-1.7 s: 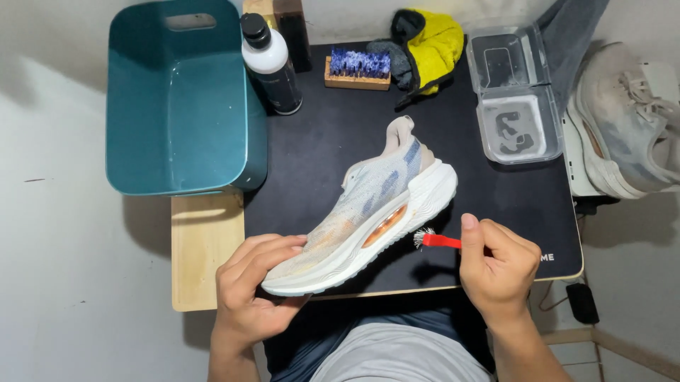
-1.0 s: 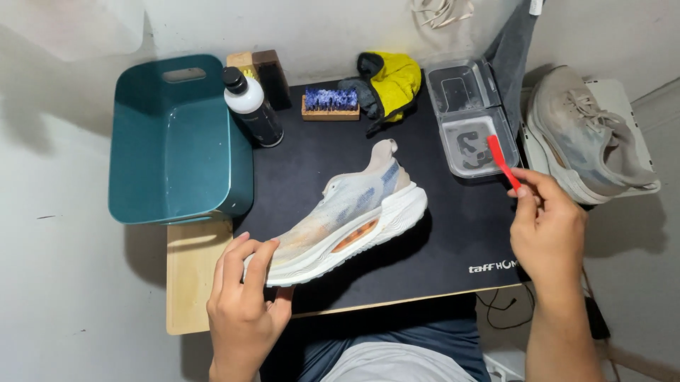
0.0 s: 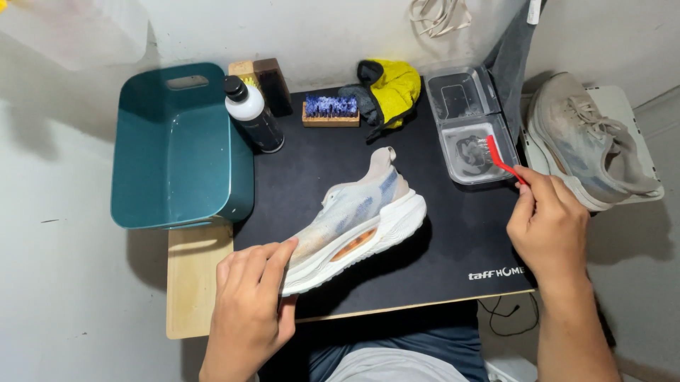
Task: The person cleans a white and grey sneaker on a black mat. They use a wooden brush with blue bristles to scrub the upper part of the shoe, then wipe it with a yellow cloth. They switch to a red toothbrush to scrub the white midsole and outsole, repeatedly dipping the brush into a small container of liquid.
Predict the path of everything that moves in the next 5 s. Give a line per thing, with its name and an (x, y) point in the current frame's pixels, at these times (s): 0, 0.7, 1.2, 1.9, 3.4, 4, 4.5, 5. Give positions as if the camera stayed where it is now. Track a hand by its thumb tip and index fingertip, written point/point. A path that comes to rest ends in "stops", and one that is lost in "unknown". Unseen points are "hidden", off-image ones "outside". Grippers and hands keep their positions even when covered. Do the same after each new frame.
white and grey unlaced sneaker: (345, 231) (342, 227) (345, 222) (349, 217) (323, 244) (314, 243) (315, 238) (320, 232)
red toothbrush-style scrub brush: (516, 175) (495, 195) (444, 212) (478, 174) (428, 224) (412, 212) (396, 221) (434, 182)
left hand: (280, 294)/(293, 242) (339, 262)/(306, 225) (342, 259)/(311, 226) (346, 253)/(313, 227) (318, 278)/(291, 248) (317, 272)/(281, 255) (328, 267)/(289, 240) (329, 263)/(292, 235)
right hand: (532, 187)/(517, 169) (521, 169)/(525, 216) (425, 194)/(449, 222) (464, 155)/(483, 187) (396, 210)/(421, 239) (376, 203)/(406, 228) (356, 212)/(388, 237) (399, 173)/(426, 201)

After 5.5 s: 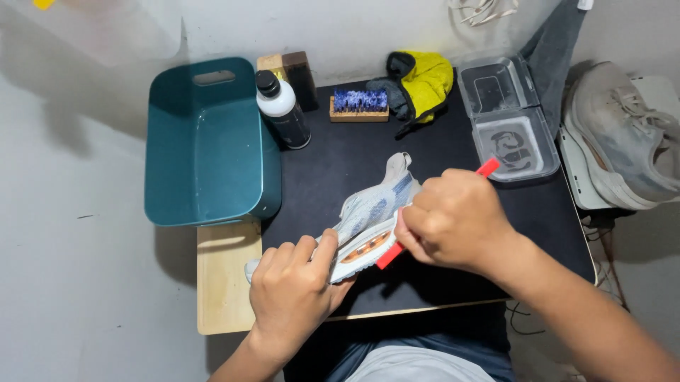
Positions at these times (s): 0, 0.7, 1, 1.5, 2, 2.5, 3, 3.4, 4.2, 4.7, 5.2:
white and grey unlaced sneaker: (357, 231) (355, 227) (373, 227) (390, 229) (389, 227) (389, 221) (357, 236) stops
red toothbrush-style scrub brush: (438, 214) (454, 243) (455, 249) (459, 246) (458, 243) stops
left hand: (368, 267)/(327, 234) (374, 278)/(332, 218) (354, 239)/(363, 231) (373, 229)/(373, 229) (375, 239)/(375, 236) (372, 234)/(364, 230) (255, 57)/(249, 67) (244, 54)/(238, 63) (258, 62)/(259, 63) (248, 59)/(255, 49) (228, 129)/(233, 110)
right hand: (397, 213)/(428, 229) (406, 274)/(426, 199) (405, 281)/(429, 210) (407, 268)/(432, 212) (406, 261)/(431, 209) (399, 269)/(434, 211) (400, 269)/(434, 212) (404, 267)/(431, 206) stops

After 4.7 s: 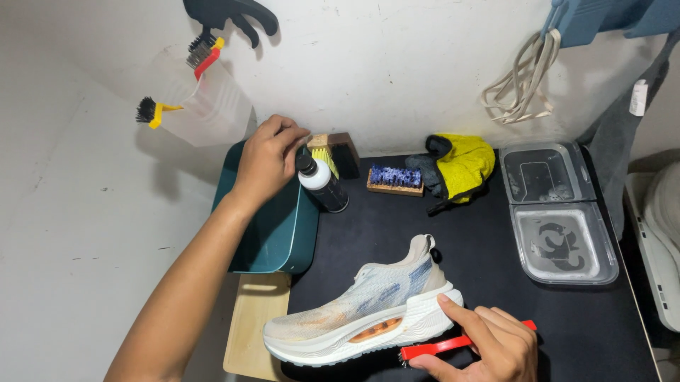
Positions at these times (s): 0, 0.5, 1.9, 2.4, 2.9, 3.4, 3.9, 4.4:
white and grey unlaced sneaker: (368, 312) (366, 309) (373, 335) (375, 326) (376, 326) (378, 327) (375, 320) (367, 311)
red toothbrush-style scrub brush: (467, 340) (465, 340) (484, 354) (502, 320) (471, 328) (503, 321) (508, 330) (510, 321)
left hand: (300, 140)/(306, 132) (267, 202)/(273, 187) (361, 375)/(361, 307) (359, 366)/(366, 298) (360, 366)/(367, 298) (358, 369)/(368, 300) (363, 362)/(367, 293) (361, 353)/(344, 283)
right hand: (407, 355)/(444, 300) (406, 354)/(445, 298) (467, 319)/(491, 368) (487, 294)/(510, 337) (450, 299)/(475, 341) (493, 293)/(515, 336) (499, 295)/(528, 347) (502, 286)/(529, 340)

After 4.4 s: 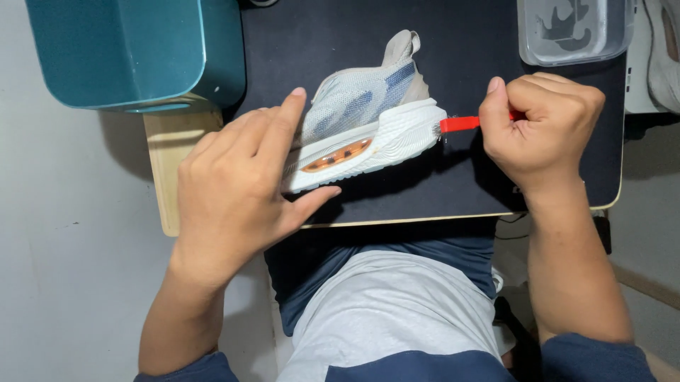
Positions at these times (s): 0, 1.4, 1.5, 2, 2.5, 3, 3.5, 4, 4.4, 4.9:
white and grey unlaced sneaker: (335, 133) (329, 145) (336, 143) (344, 128) (362, 133) (365, 131) (364, 129) (367, 131) (368, 126) (370, 123)
red toothbrush-style scrub brush: (508, 118) (473, 125) (538, 77) (512, 96) (495, 119) (550, 70) (547, 70) (517, 103) (553, 73) (552, 67)
left hand: (332, 188)/(298, 95) (272, 176)/(289, 168) (265, 174)/(289, 165) (322, 209)/(293, 147) (301, 157)/(312, 147) (302, 161)/(314, 151) (300, 163)/(315, 150) (301, 164)/(320, 154) (301, 158)/(319, 148) (302, 155)/(317, 148)
right hand: (503, 77)/(530, 134) (425, 103)/(465, 150) (496, 48)/(523, 106) (472, 68)/(505, 122) (455, 93)/(490, 145) (515, 43)/(542, 102) (511, 46)/(534, 100) (477, 79)/(507, 129) (519, 47)/(542, 102) (518, 38)/(539, 97)

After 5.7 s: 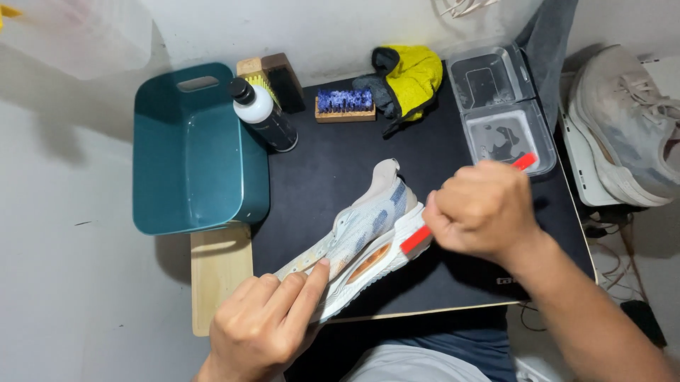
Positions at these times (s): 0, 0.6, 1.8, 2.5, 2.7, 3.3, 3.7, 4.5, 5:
white and grey unlaced sneaker: (355, 246) (353, 246) (346, 249) (341, 239) (341, 248) (375, 262) (367, 237) (357, 234) (358, 234)
red toothbrush-style scrub brush: (467, 204) (465, 209) (481, 211) (488, 225) (478, 232) (486, 281) (506, 227) (500, 223) (512, 222)
left hand: (307, 269)/(320, 265) (302, 274)/(317, 266) (298, 275)/(310, 268) (315, 288)/(289, 263) (299, 303)/(283, 273) (373, 308)/(344, 215) (386, 272)/(375, 198) (394, 207)/(352, 216) (390, 210)/(348, 221)
right hand: (433, 196)/(461, 227) (435, 192)/(459, 224) (459, 187)/(479, 226) (488, 226)/(476, 230) (460, 233)/(443, 205) (429, 296)/(429, 223) (512, 255)/(495, 222) (478, 204)/(495, 245) (504, 194)/(530, 242)

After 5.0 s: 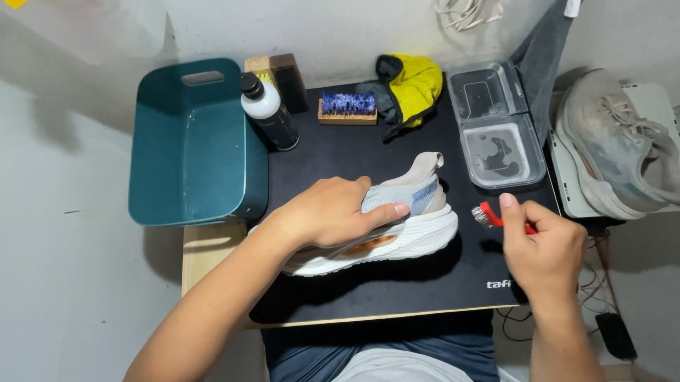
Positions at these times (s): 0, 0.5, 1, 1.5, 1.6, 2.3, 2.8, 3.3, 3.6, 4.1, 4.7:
red toothbrush-style scrub brush: (515, 225) (530, 173) (534, 170) (530, 173) (536, 172) (523, 182) (532, 181) (529, 184) (558, 206) (501, 246) (472, 230)
left hand: (405, 206)/(359, 217) (404, 214)/(357, 219) (404, 214)/(358, 218) (405, 212)/(364, 204) (406, 212)/(365, 205) (392, 272)/(366, 207) (382, 266)/(366, 206) (376, 267)/(363, 212) (387, 261)/(366, 208) (409, 215)/(361, 197) (400, 204)/(355, 198)
right hand: (508, 198)/(531, 245) (542, 186)/(533, 169) (553, 194)/(536, 164) (551, 193)/(533, 171) (558, 192)/(538, 167) (535, 191)/(522, 183) (542, 189)/(532, 181) (549, 195)/(531, 179) (551, 207)/(555, 195) (478, 224)/(490, 261) (442, 215)/(448, 237)

